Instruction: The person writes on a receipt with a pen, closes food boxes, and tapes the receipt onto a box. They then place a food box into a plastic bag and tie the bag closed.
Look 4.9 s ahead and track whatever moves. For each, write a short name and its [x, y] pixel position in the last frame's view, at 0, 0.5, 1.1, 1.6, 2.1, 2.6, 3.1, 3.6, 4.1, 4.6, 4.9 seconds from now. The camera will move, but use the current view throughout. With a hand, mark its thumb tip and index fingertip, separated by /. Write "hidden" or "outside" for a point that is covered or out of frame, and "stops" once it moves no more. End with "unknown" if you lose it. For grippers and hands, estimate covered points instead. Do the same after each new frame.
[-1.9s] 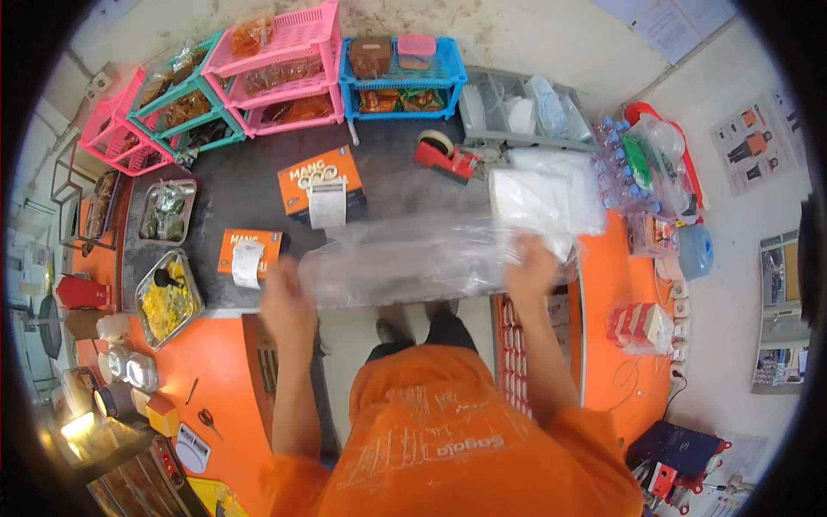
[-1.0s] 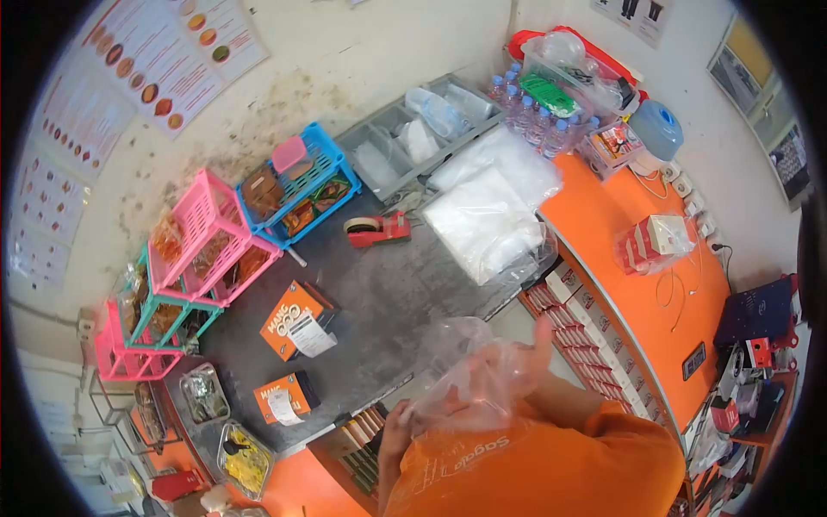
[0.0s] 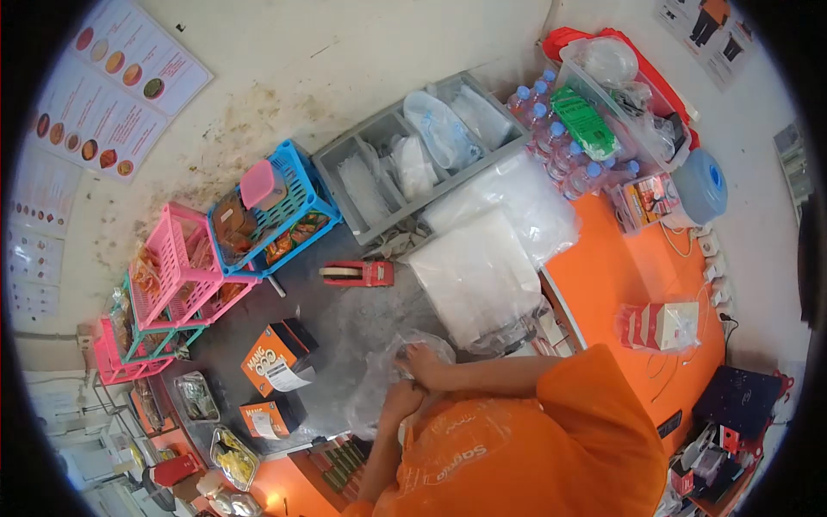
clear plastic bag: [401, 371] [398, 356] [403, 327] [400, 361] [415, 365] stops
thin clear plastic glove: hidden [407, 152] [358, 200] [399, 354] hidden hidden hidden hidden hidden hidden hidden
thin clear plastic glove: hidden hidden hidden hidden hidden [405, 167] [393, 160] [369, 173] [341, 294] hidden hidden
left hand: [421, 391]/[413, 381] [422, 368]/[400, 337] [382, 204]/[367, 193] [399, 361]/[393, 363] [412, 196]/[397, 187] [410, 166]/[407, 167] [382, 168]/[382, 170] [372, 184]/[367, 186] [379, 331]/[373, 323] [244, 376]/[248, 379] [253, 373]/[275, 377]
right hand: [422, 374]/[396, 356] [408, 167]/[409, 157] [393, 213]/[397, 210] [406, 164]/[412, 161] [398, 121]/[409, 127] [467, 132]/[467, 146] [401, 159]/[409, 153] [371, 173]/[376, 171] [402, 178]/[401, 174] [266, 337]/[286, 335] [274, 341]/[300, 341]

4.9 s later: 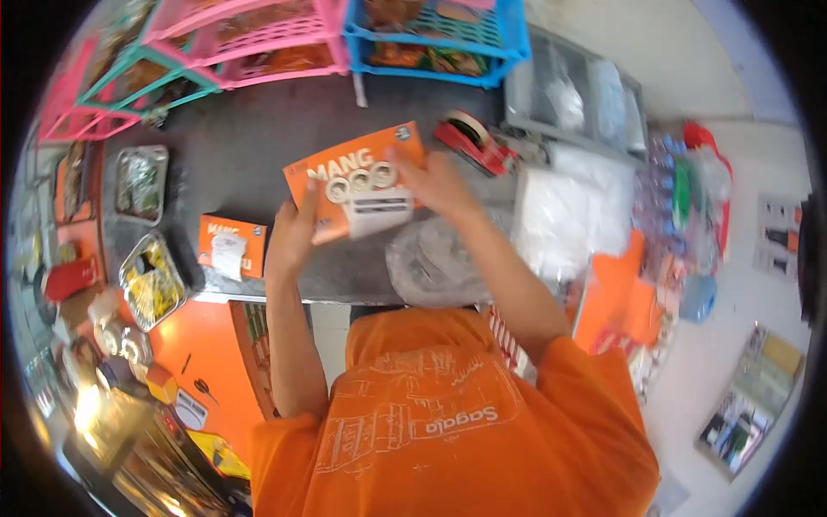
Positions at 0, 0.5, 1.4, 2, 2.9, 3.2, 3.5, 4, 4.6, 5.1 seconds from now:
orange food box with receipt: [358, 182] [483, 265] [510, 300] stops
clear plastic bag: [439, 258] [442, 257] [442, 261] [438, 263] [439, 281] [441, 279] [454, 289] [464, 258] [413, 270] [449, 263]
left hand: [312, 177]/[318, 198] [430, 274]/[415, 270] [414, 243]/[403, 243] [461, 235]/[456, 230] [456, 329]/[459, 324] [447, 319]/[440, 313] [441, 348]/[433, 336] [496, 334]/[506, 307] [434, 323]/[416, 261] [487, 294]/[496, 269]
right hand: [391, 152]/[400, 172] [508, 246]/[506, 241] [515, 230]/[512, 234] [488, 245]/[485, 247] [480, 319]/[476, 312] [528, 311]/[515, 298] [549, 304]/[546, 285] [523, 321]/[534, 271] [482, 269]/[482, 247] [480, 286]/[482, 258]

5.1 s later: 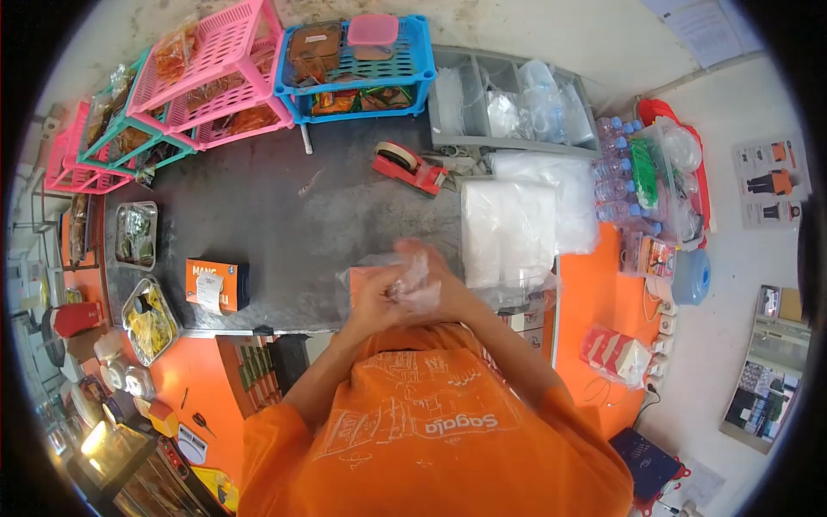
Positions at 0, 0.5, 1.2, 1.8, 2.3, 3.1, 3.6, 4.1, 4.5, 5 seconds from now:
orange food box with receipt: [372, 284] [372, 284] [372, 284] [372, 284] [372, 284] [372, 284] [372, 284] [372, 284] [372, 284] [583, 289]
clear plastic bag: [401, 284] [374, 261] [381, 264] [391, 268] [370, 266] [367, 267] [379, 271] [380, 271] [384, 270] [585, 300]
left hand: [414, 301]/[418, 276] [402, 272]/[391, 252] [431, 263]/[422, 240] [432, 271]/[421, 256] [404, 262]/[398, 263] [380, 263]/[381, 261] [387, 267]/[390, 263] [393, 269]/[395, 266] [390, 271]/[396, 266] [553, 286]/[551, 256]
right hand: [403, 292]/[400, 266] [353, 278]/[355, 269] [448, 120]/[448, 119] [426, 221]/[427, 217] [389, 277]/[386, 272] [401, 304]/[395, 291] [403, 278]/[404, 277] [405, 266]/[406, 269] [422, 283]/[420, 277] [619, 301]/[617, 299]

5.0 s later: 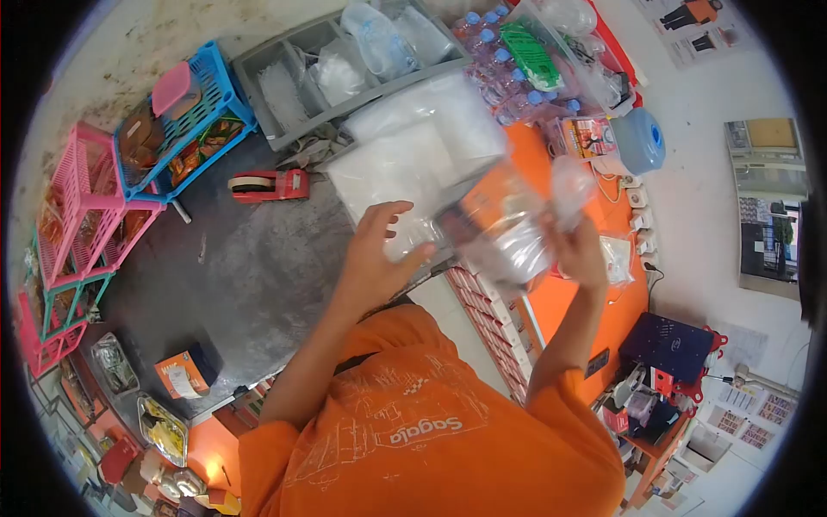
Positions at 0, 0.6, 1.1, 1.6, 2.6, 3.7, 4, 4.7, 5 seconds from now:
orange food box with receipt: [491, 222] [550, 204] stops
clear plastic bag: [510, 226] [559, 204] stops
clear plastic bag: hidden [432, 218] [438, 221] [457, 227] [357, 333] [341, 302] [273, 350] [251, 439] [250, 444]
left hand: [429, 248]/[414, 214] [413, 210]/[406, 196] [441, 241]/[431, 226] [410, 233]/[411, 216] [323, 296]/[345, 294] [323, 316]/[333, 312] [270, 358]/[283, 358] [260, 438]/[260, 438] [228, 436]/[239, 443]
right hand: [538, 220]/[537, 217] [424, 224]/[423, 218] [439, 207]/[432, 200] [504, 157]/[502, 164] [367, 286]/[372, 263] [306, 232]/[322, 241] [245, 327]/[263, 314] [262, 443]/[266, 435] [242, 441]/[242, 437]

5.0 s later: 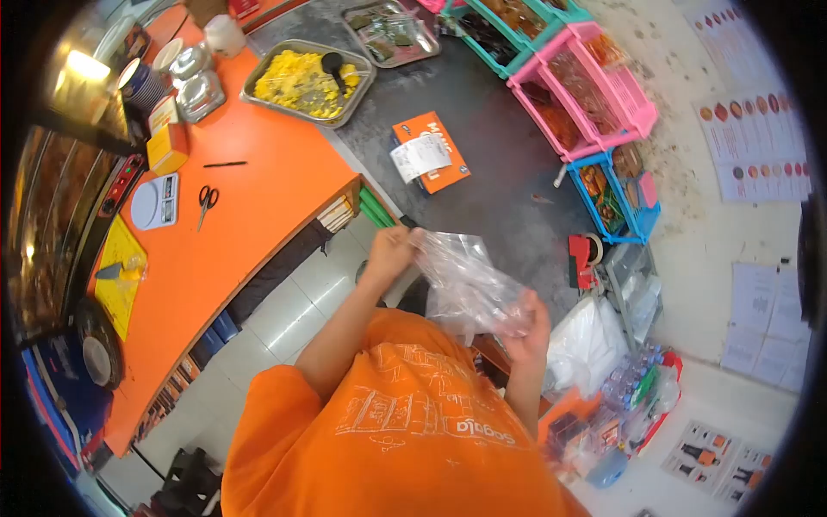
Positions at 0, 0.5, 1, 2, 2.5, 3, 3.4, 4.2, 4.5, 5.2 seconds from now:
orange food box with receipt: [430, 153] [430, 153] [430, 153] [430, 153] [430, 153] [430, 153] [430, 153] [497, 180] [540, 210] [503, 288]
clear plastic bag: [468, 284] [519, 278] [593, 279] [554, 338] [560, 304] [543, 297] [519, 286] [513, 259] [513, 259] [517, 282]
left hand: [423, 232]/[417, 248] [487, 235]/[481, 235] [521, 259]/[527, 256] [526, 298]/[533, 284] [553, 290]/[551, 262] [517, 275]/[510, 277] [487, 257]/[480, 262] [473, 153]/[482, 166] [485, 206]/[473, 194] [491, 281]/[483, 269]
right hand: [517, 294]/[519, 294] [570, 298]/[574, 306] [608, 350]/[610, 352] [602, 349]/[592, 346] [565, 306]/[566, 296] [634, 296]/[634, 296] [512, 211]/[506, 211] [518, 181]/[505, 175] [557, 222]/[549, 199] [540, 283]/[544, 275]

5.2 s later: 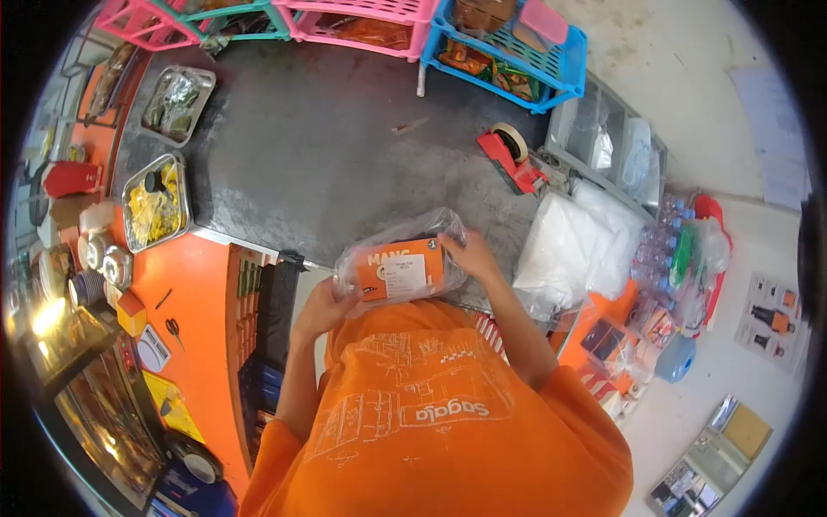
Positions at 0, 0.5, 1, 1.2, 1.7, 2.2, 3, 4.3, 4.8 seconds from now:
orange food box with receipt: [401, 268] [430, 238] stops
clear plastic bag: [398, 262] [439, 246] [475, 255] [441, 248] [483, 249] [453, 229] [435, 227] [438, 229] [416, 227]
left hand: [360, 285]/[352, 272] [331, 247]/[327, 242] [400, 286]/[397, 232] [393, 255]/[391, 203] [487, 276]/[508, 242] [456, 237]/[451, 226] [441, 226]/[445, 224] [431, 232]/[423, 212] [423, 223]/[420, 216]
right hand: [447, 232]/[451, 218] [520, 259]/[531, 245] [535, 302]/[536, 258] [489, 264]/[493, 230] [445, 248]/[460, 214] [562, 164]/[560, 158] [590, 141]/[589, 140] [429, 238]/[422, 222] [439, 244]/[434, 230]

